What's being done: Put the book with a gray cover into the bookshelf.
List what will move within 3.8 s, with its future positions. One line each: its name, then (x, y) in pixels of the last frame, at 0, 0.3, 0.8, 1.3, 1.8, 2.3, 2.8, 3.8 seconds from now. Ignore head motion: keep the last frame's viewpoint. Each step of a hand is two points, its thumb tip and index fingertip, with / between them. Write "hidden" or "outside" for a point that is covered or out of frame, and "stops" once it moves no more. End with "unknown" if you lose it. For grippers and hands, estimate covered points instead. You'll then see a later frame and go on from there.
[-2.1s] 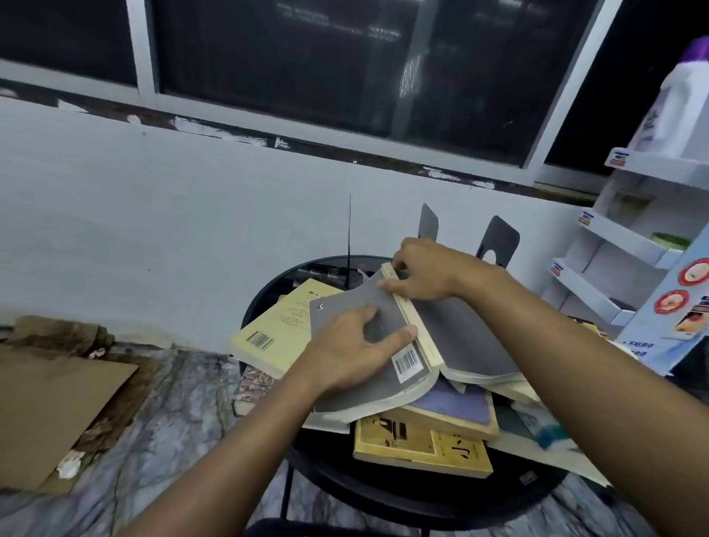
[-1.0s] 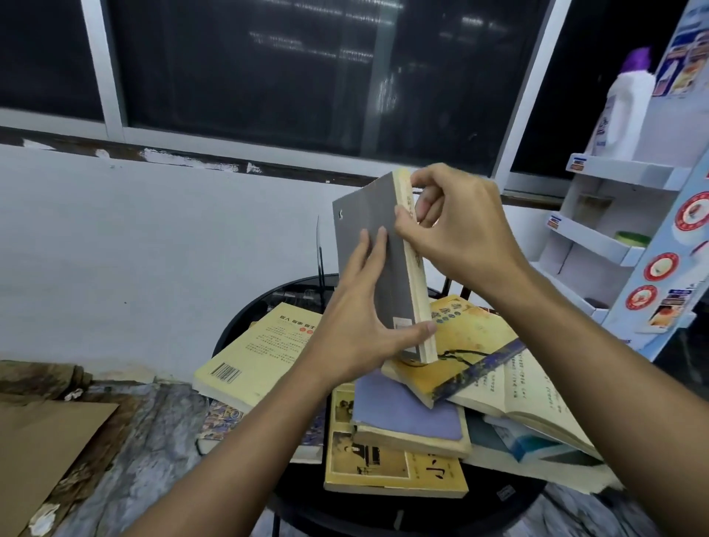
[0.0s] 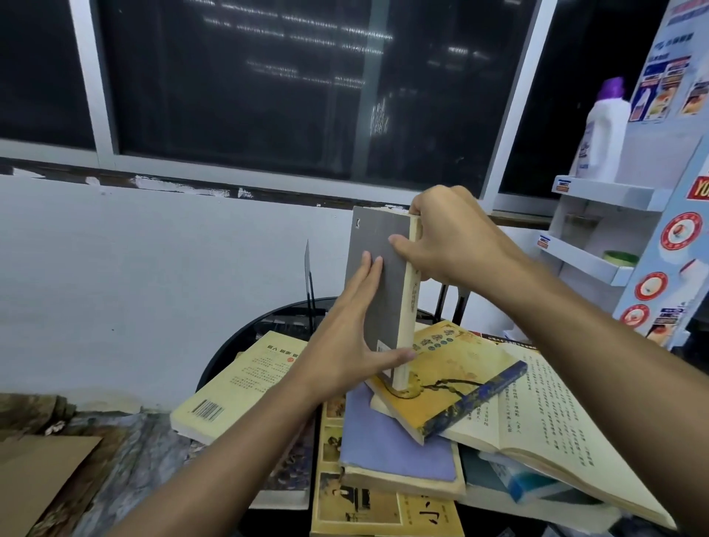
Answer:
gray-covered book: (384, 293) (358, 264) (327, 263) (317, 271) (316, 281) (316, 283) (318, 283) (353, 271)
left hand: (421, 351)/(379, 254) (368, 304)/(335, 252) (312, 286)/(307, 248) (320, 288)/(312, 248) (326, 295)/(318, 251) (323, 293)/(320, 250) (325, 292)/(322, 251) (432, 345)/(418, 328)
right hand: (393, 232)/(421, 237) (379, 212)/(402, 217) (359, 233)/(360, 238) (331, 247)/(336, 249) (320, 258)/(331, 251) (320, 280)/(312, 248) (322, 280)/(315, 242) (487, 366)/(500, 349)

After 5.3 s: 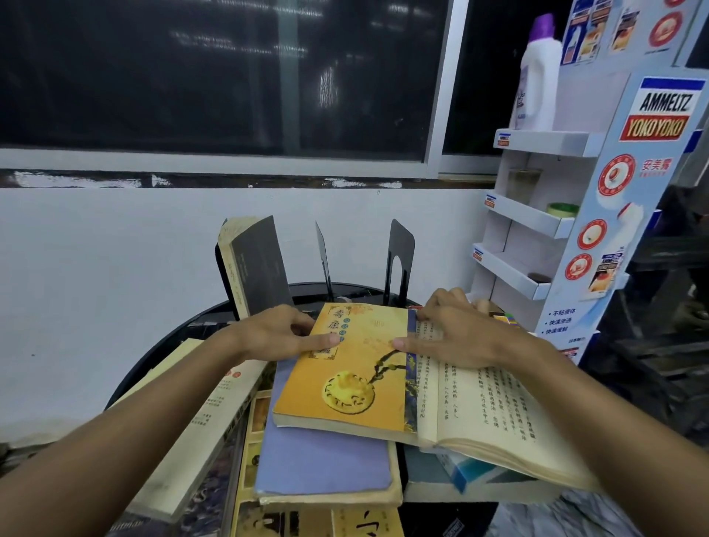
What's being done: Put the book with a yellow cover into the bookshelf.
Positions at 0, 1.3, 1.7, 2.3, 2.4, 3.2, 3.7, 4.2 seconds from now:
gray-covered book: (255, 273) (255, 273) (255, 273) (244, 281) (242, 282) (235, 283) stops
yellow book with dark blue spine: (349, 368) (354, 289) (343, 289) (291, 254) (288, 257) (265, 286) (258, 284) (255, 282)
left hand: (340, 337)/(328, 349) (320, 266)/(313, 228) (322, 276)/(312, 230) (249, 271)/(233, 223) (246, 273)/(232, 235) (241, 272)/(233, 228) (242, 278)/(233, 228) (243, 279)/(237, 229)
right hand: (395, 338)/(402, 328) (388, 243)/(410, 227) (362, 234)/(386, 224) (291, 201)/(316, 199) (287, 205)/(309, 203) (267, 250)/(276, 248) (243, 257)/(256, 232) (250, 285)/(239, 232)

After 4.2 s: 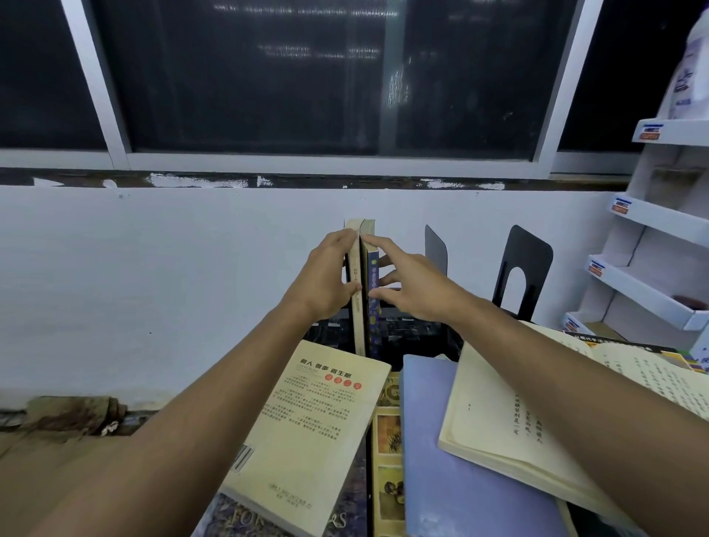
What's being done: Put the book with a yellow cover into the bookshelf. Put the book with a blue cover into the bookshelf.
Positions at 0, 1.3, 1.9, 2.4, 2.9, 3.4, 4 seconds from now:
blue illustrated book: (565, 404) (565, 404) (565, 404) (556, 416) (597, 418) (672, 437) (645, 441)
left hand: (361, 285)/(356, 232) (444, 284)/(436, 268) (536, 357)/(494, 356) (516, 350)/(489, 364) (592, 256)/(610, 279) outside (654, 410)/(606, 366)
right hand: (369, 292)/(362, 235) (465, 308)/(459, 276) (684, 423)/(647, 383) outside outside outside outside

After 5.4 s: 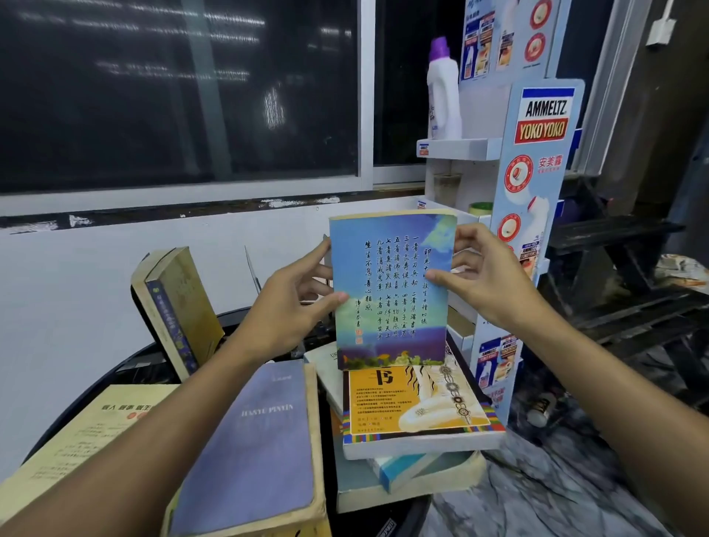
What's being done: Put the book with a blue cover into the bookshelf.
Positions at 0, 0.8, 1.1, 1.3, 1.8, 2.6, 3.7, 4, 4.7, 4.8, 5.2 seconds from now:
blue illustrated book: (391, 290) (388, 302) (399, 303) (395, 301) (292, 301) (189, 292) (200, 309) (195, 310) (194, 312) (194, 312) (209, 298)
left hand: (342, 294)/(330, 234) (396, 357)/(384, 282) (420, 365)/(387, 280) (409, 355)/(387, 283) (251, 329)/(251, 298) (160, 296)/(159, 267) (167, 295)/(163, 264) (167, 295)/(163, 264) (167, 296)/(164, 264) (167, 296)/(164, 264) (181, 291)/(174, 256)
right hand: (426, 273)/(444, 240) (363, 269)/(395, 223) (394, 253)/(412, 229) (396, 250)/(413, 234) (290, 239)/(310, 221) (186, 233)/(202, 241) (186, 280)/(200, 276) (174, 288)/(176, 259) (184, 294)/(167, 260) (189, 296)/(169, 260) (216, 294)/(204, 262)

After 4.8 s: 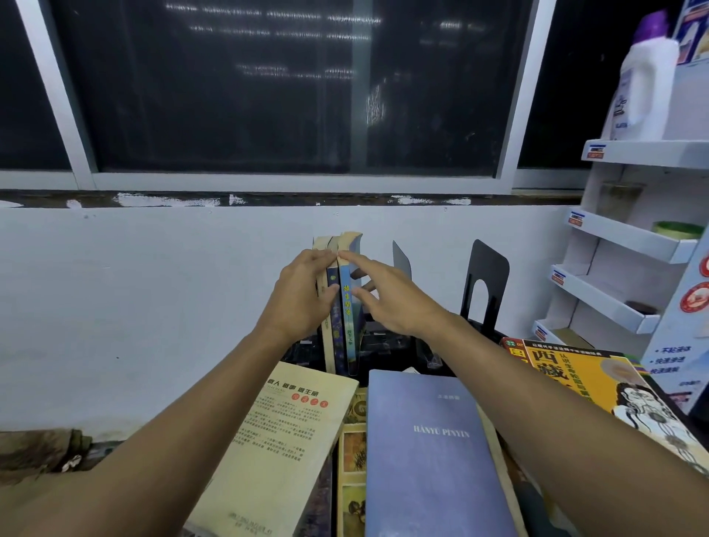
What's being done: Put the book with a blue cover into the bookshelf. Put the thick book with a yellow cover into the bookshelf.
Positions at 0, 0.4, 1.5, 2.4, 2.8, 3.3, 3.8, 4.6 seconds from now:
thick yellow book with black spine: (598, 399) (598, 399) (598, 399) (618, 421) (617, 352) (619, 337) (627, 343) (691, 390)
left hand: (336, 285)/(334, 252) (354, 282)/(350, 246) (555, 371)/(507, 349) (556, 353)/(535, 335) (559, 301)/(539, 258) (567, 301)/(546, 246) (561, 357)/(566, 293) (665, 489)/(650, 349)
right hand: (354, 287)/(340, 249) (385, 291)/(374, 256) (651, 391)/(642, 355) (664, 369)/(659, 365) (689, 313)/(695, 288) (702, 309)/(707, 268) (626, 331)/(667, 277) (698, 372)/outside

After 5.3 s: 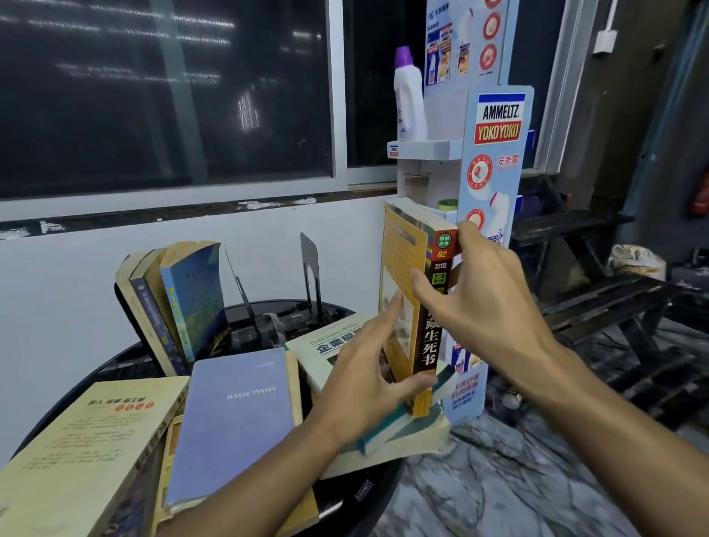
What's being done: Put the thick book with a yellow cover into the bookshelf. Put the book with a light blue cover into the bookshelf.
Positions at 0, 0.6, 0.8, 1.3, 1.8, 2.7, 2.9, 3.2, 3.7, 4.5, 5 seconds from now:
thick yellow book with black spine: (417, 308) (352, 300) (307, 291) (222, 266) (174, 261) (179, 295) (185, 300) (177, 301) stops
left hand: (440, 380)/(401, 285) (226, 293)/(209, 243) (192, 284)/(171, 236) (178, 291)/(166, 254) (167, 298)/(154, 265) (163, 297)/(154, 261) (164, 298)/(151, 259) (164, 296)/(154, 257) (163, 296)/(158, 253) (169, 294)/(159, 263) (206, 363)/(192, 325)
right hand: (411, 269)/(433, 247) (354, 247)/(375, 229) (309, 238)/(328, 220) (222, 214)/(243, 198) (171, 216)/(189, 201) (166, 265)/(180, 247) (174, 273)/(187, 257) (161, 280)/(180, 235) (177, 296)/(161, 240) (193, 297)/(189, 250) (261, 349)/(265, 324)

